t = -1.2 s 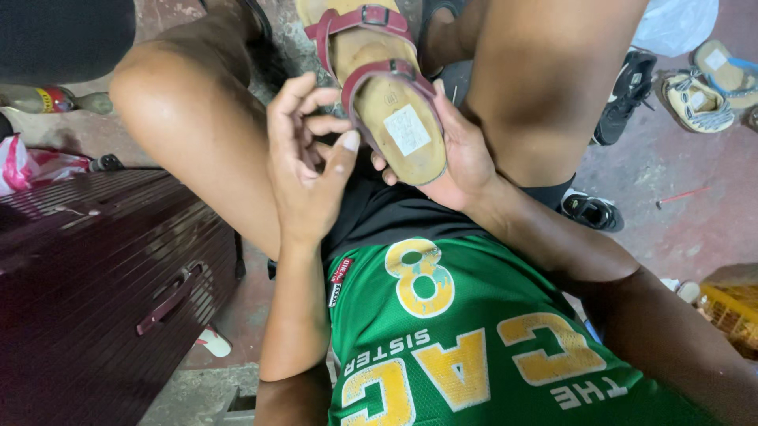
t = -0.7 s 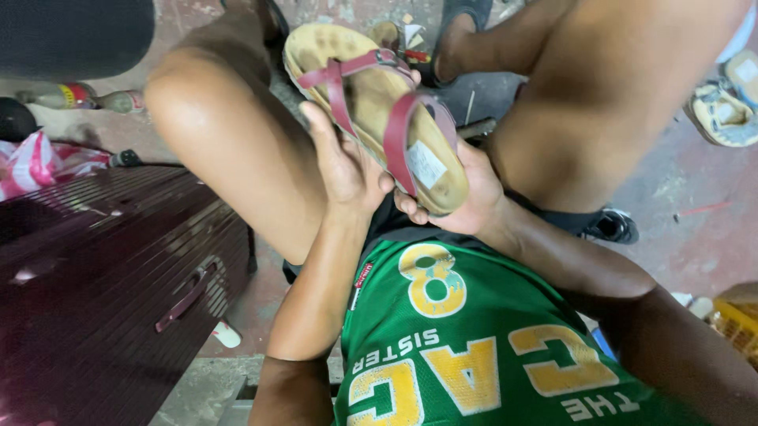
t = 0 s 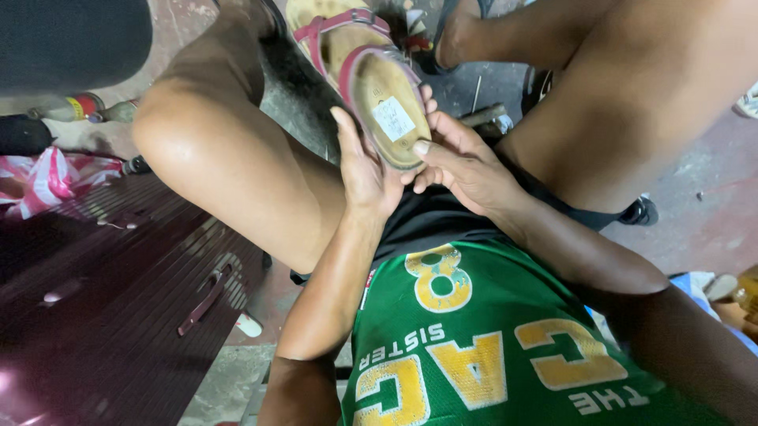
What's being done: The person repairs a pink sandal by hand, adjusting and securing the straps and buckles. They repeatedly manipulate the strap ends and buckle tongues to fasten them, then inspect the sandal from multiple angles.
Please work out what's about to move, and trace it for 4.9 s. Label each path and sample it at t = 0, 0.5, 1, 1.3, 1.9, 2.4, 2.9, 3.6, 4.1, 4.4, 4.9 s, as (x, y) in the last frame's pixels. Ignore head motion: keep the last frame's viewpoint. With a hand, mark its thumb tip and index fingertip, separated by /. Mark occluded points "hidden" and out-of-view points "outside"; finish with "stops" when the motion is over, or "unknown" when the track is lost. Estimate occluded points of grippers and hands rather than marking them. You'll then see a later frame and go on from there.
pink buckled sandal: (361, 73) (376, 46) (349, 64) (357, 73) (381, 104) (390, 101) (422, 86) (381, 112) (470, 82) (444, 84) (439, 77)
left hand: (335, 114)/(405, 89) (399, 109)/(392, 93) (370, 102)/(394, 81) (379, 108)/(397, 83) (382, 127)/(405, 126) (415, 161)/(378, 127) (360, 155)/(383, 165) (388, 154)/(392, 118) (310, 123)/(331, 114) outside (444, 53)/(420, 48)
right hand: (422, 145)/(407, 129) (419, 143)/(421, 117) (415, 168)/(411, 147) (428, 162)/(422, 148) (413, 183)/(416, 162) (422, 169)/(419, 123) (441, 153)/(420, 125) (438, 153)/(415, 145) (479, 126)/(463, 101) (452, 127)/(449, 114) (451, 130)/(446, 120)

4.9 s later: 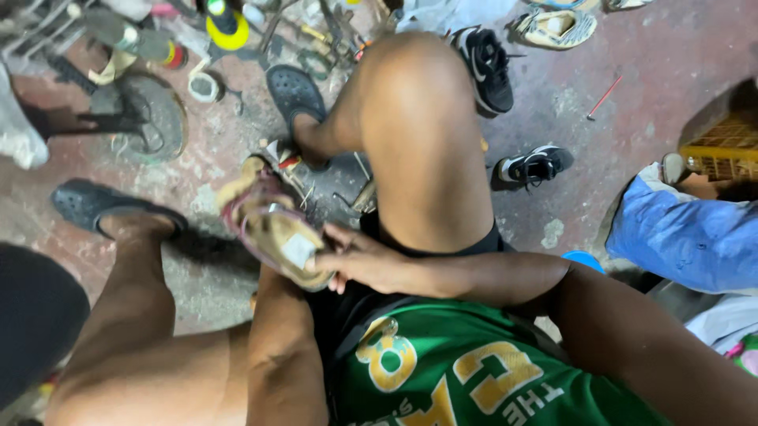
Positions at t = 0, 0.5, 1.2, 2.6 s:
pink buckled sandal: (275, 231) (282, 225) (291, 240) (250, 213)
pink buckled sandal: (265, 180) (288, 196) (284, 197) (221, 222)
left hand: (287, 189)/(271, 194) (291, 172)/(278, 174) (276, 174)/(268, 166) (232, 261)/(203, 232)
right hand: (308, 263)/(307, 250) (319, 260)/(318, 243) (327, 274)/(324, 260) (312, 287)/(303, 240)

